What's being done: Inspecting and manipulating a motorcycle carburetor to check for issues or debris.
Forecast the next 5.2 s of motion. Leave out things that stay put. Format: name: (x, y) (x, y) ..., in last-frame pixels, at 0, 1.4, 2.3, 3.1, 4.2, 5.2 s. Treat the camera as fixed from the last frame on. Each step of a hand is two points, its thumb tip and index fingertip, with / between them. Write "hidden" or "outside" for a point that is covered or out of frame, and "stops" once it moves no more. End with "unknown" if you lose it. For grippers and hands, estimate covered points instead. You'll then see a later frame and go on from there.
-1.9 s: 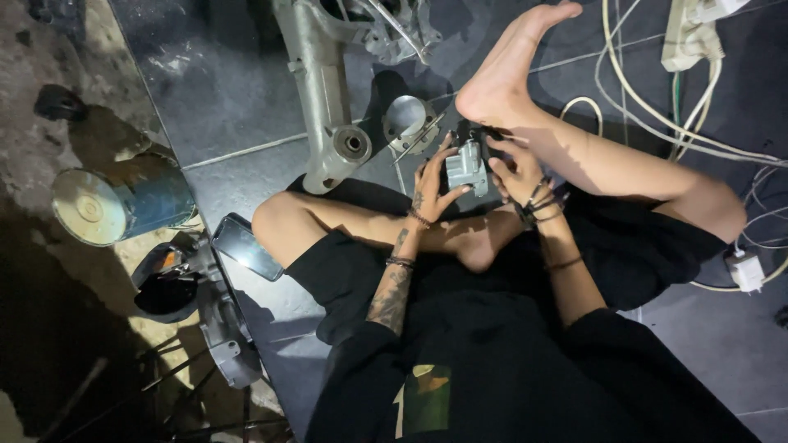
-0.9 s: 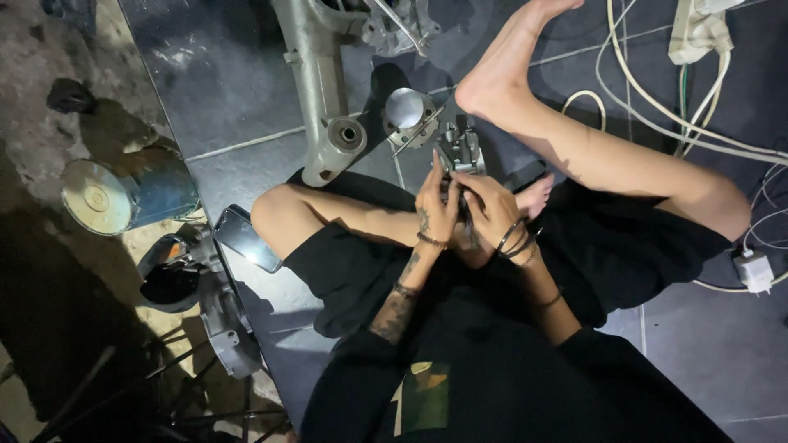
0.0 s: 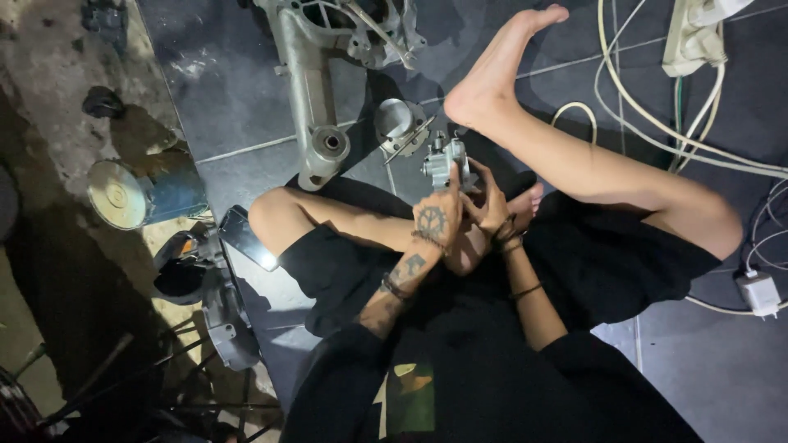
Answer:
silver metal carburetor: (446, 164) (462, 170) (458, 172) (459, 168) (460, 167) (466, 163)
left hand: (458, 198)/(454, 166) (433, 211)/(444, 185) (421, 190)/(449, 173) (393, 201)/(421, 184) (397, 194)/(420, 174) (421, 185)/(442, 169)
right hand: (454, 194)/(469, 158) (467, 194)/(474, 160) (461, 195)/(471, 164) (472, 188)/(485, 160) stops

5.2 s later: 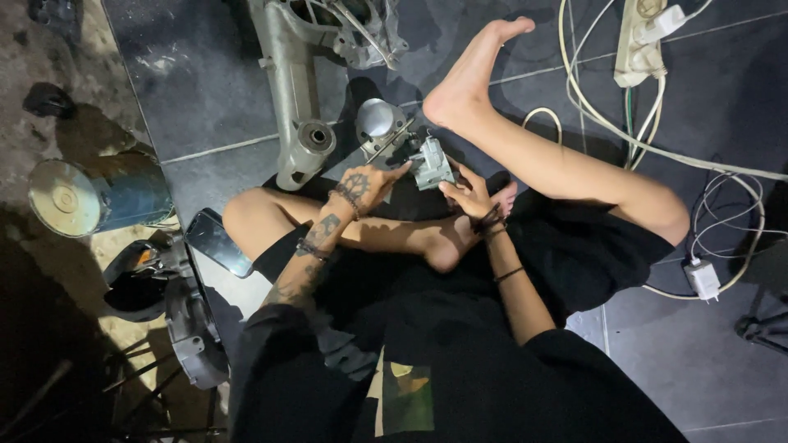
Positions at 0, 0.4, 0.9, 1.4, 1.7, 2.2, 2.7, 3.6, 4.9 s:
slim gray cleaning brush: hidden hidden hidden (405, 182) (457, 212) (458, 208) stops
left hand: (387, 183)/(407, 167) (419, 184)/(434, 176) (395, 192)/(395, 197) (395, 184)/(402, 151) (443, 189)/(406, 154) (433, 194)/(415, 146) (436, 202)/(426, 155) (434, 200)/(425, 154) (424, 235)/(427, 214)
right hand: (437, 185)/(449, 159) (440, 185)/(448, 162) (443, 184)/(448, 158) (446, 183)/(456, 157) (473, 186)/(471, 184) (466, 231)/(463, 207) (461, 233)/(457, 213) (462, 233)/(460, 215) (467, 229)/(459, 208)

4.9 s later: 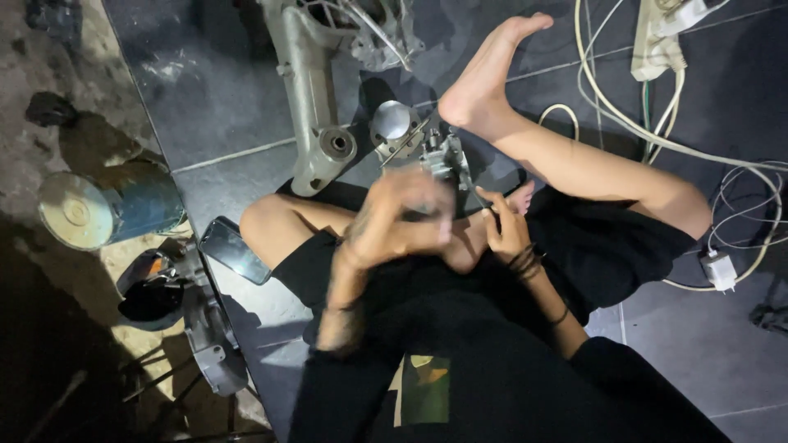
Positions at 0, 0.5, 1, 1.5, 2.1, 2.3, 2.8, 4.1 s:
slim gray cleaning brush: (474, 188) (478, 179) (485, 161) (494, 152) (501, 139) (498, 140) (502, 143) (500, 194)
right hand: (485, 212)/(477, 191) (488, 205)/(482, 184) (499, 170)/(488, 157) (493, 144)/(504, 138) (498, 141)/(512, 136) (498, 141)/(513, 136) (510, 141)/(524, 135) (503, 206)/(505, 194)

